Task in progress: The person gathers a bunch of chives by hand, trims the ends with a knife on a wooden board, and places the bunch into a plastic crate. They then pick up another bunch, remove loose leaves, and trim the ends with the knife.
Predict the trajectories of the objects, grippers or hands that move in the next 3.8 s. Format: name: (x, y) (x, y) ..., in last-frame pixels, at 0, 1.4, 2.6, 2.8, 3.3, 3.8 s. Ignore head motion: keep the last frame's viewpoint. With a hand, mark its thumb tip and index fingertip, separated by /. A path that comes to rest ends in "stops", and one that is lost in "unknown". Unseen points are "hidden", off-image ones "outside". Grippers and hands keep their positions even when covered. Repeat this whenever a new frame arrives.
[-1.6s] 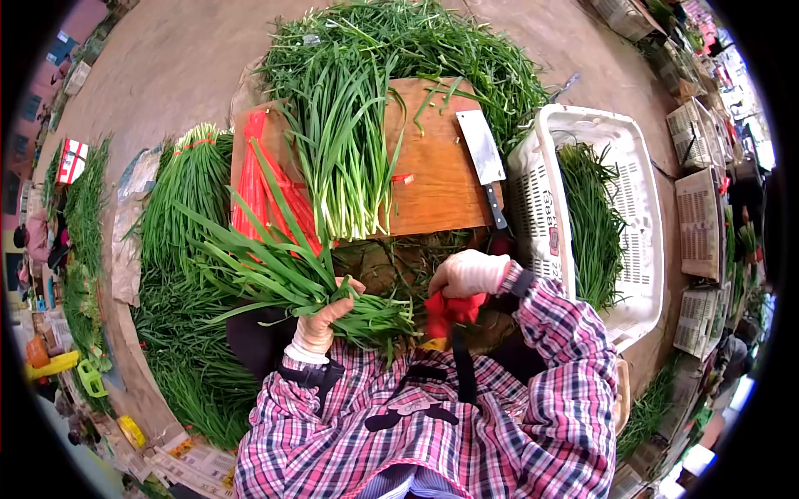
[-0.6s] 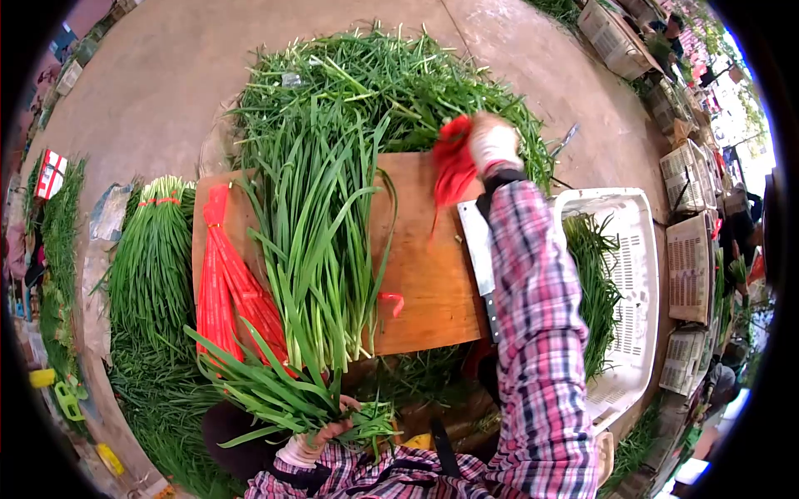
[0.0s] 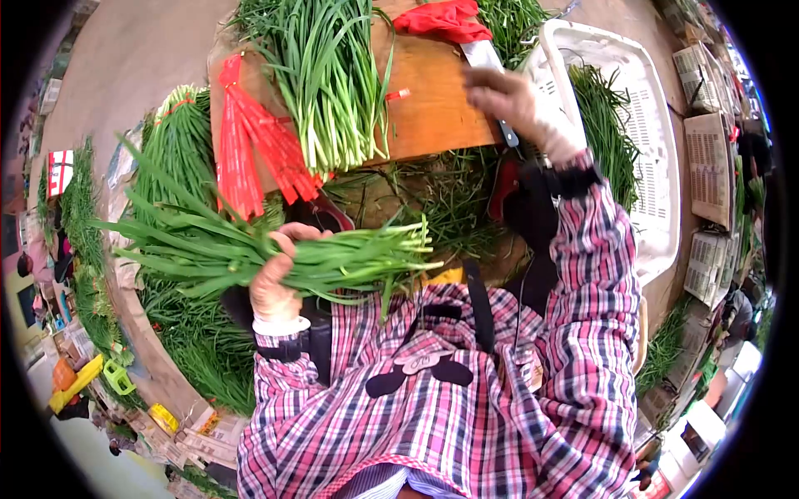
bunch of green chives: (275, 256) (247, 292) (237, 323) (229, 327) (251, 412) (194, 327)
handful of loose chive leaves: hidden (461, 294) (434, 302) (458, 279) hidden hidden
left hand: (283, 256)/(295, 247) (140, 319)/(151, 312) (100, 366)/(108, 340) (94, 376)/(105, 355) (126, 439)/(134, 405) (84, 385)/(86, 362)
right hand: (469, 94)/(466, 67) (494, 310)/(496, 295) (463, 307)/(457, 310) (481, 289)/(482, 253) (406, 344)/(400, 327) (492, 270)/(489, 244)

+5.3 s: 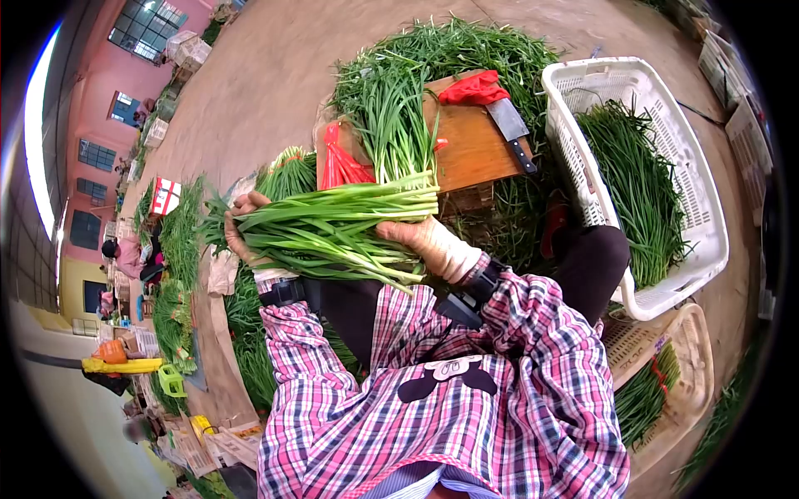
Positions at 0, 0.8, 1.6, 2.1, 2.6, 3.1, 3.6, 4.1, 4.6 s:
bunch of green chives: (322, 228) (319, 245) (318, 255) (320, 255) (293, 261) (301, 264) (291, 264) (300, 262) (294, 269)
left hand: (231, 215)/(236, 205) (212, 225)/(224, 224) (207, 243)/(219, 245) (221, 248)/(231, 248) (194, 255)/(205, 257) (210, 279)/(218, 272) (194, 265)/(204, 265) (198, 261)/(211, 262) (193, 263)/(205, 266)
right hand: (384, 230)/(371, 222) (423, 238)/(412, 225) (450, 252)/(413, 238) (444, 235)/(438, 225) (481, 245)/(482, 223) (425, 233)/(413, 231) (469, 253)/(460, 232) (421, 277)/(412, 261) (467, 241)/(454, 207)

